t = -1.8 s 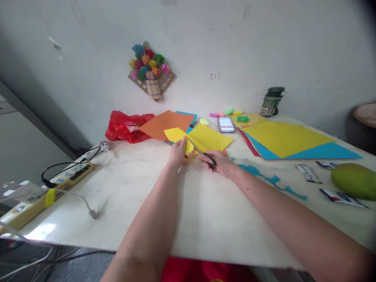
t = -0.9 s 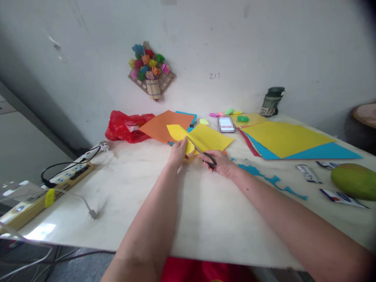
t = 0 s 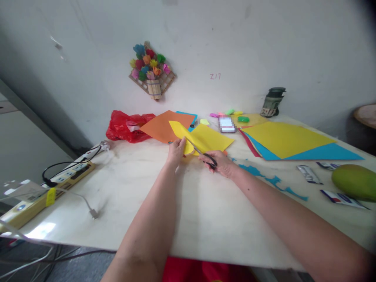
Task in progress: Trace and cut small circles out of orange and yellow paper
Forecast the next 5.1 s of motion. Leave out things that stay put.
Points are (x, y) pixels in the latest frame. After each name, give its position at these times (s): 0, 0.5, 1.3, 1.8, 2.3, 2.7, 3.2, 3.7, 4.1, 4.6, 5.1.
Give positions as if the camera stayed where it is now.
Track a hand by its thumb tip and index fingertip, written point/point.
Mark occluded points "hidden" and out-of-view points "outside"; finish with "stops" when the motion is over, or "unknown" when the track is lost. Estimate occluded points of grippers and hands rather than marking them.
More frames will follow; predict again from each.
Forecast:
left hand: (186, 138)/(187, 145) (185, 138)/(185, 144) (186, 139)/(185, 146) (184, 138)/(184, 144) (193, 148)/(192, 150) (192, 147)/(192, 148) (195, 150)/(195, 150) (195, 151)/(196, 151) (195, 152)/(194, 153) stops

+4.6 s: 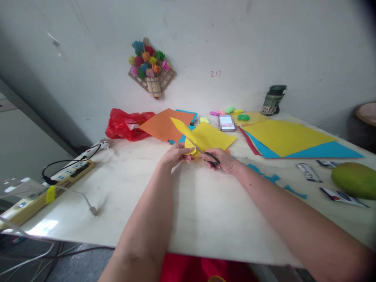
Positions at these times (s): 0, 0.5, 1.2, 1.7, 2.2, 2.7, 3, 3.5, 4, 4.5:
left hand: (194, 150)/(193, 153) (194, 149)/(193, 153) (194, 149)/(191, 153) (193, 150)/(190, 154) (193, 151)/(191, 154) (193, 152)/(189, 155) stops

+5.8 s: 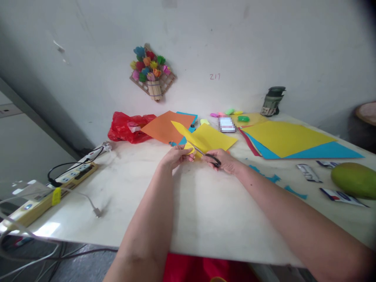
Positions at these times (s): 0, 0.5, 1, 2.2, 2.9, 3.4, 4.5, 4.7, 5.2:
left hand: (192, 150)/(192, 152) (195, 153)/(193, 155) (194, 152)/(193, 155) (195, 155)/(193, 158) (194, 156)/(191, 159) (193, 156)/(191, 158) (195, 145)/(195, 146) stops

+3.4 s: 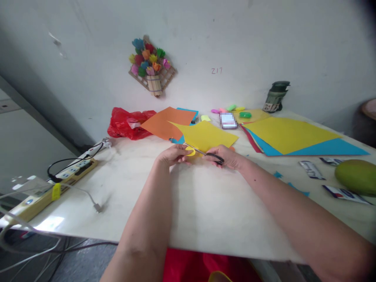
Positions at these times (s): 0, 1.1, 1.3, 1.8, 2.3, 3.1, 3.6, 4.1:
yellow paper sheet: (205, 136) (207, 134) (207, 134) (211, 134) (213, 135) (200, 138) (208, 134) (201, 135)
black-handled scissors: (207, 154) (208, 147) (208, 147) (209, 147) (209, 147) (216, 137) (220, 125) (223, 119)
left hand: (193, 152)/(191, 155) (195, 142)/(196, 142) (195, 140)/(195, 141) (197, 142)/(196, 143) (198, 142)/(196, 144) (176, 127)/(176, 127) (198, 130)/(202, 131) (190, 124)/(192, 125)
right hand: (203, 158)/(209, 162) (203, 150)/(207, 155) (203, 150)/(207, 154) (205, 149)/(210, 155) (206, 149)/(210, 157) (212, 137)/(211, 140) (212, 131)/(211, 123) (217, 124)/(213, 119)

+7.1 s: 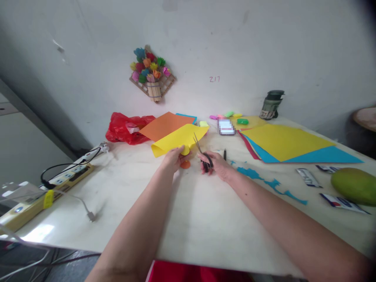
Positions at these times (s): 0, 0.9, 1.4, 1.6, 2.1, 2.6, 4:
left hand: (184, 147)/(185, 147) (183, 148)/(181, 146) (190, 149)/(189, 148) (191, 150)/(190, 149) (192, 153)/(189, 151) (194, 153)/(188, 154) (193, 150)/(191, 154)

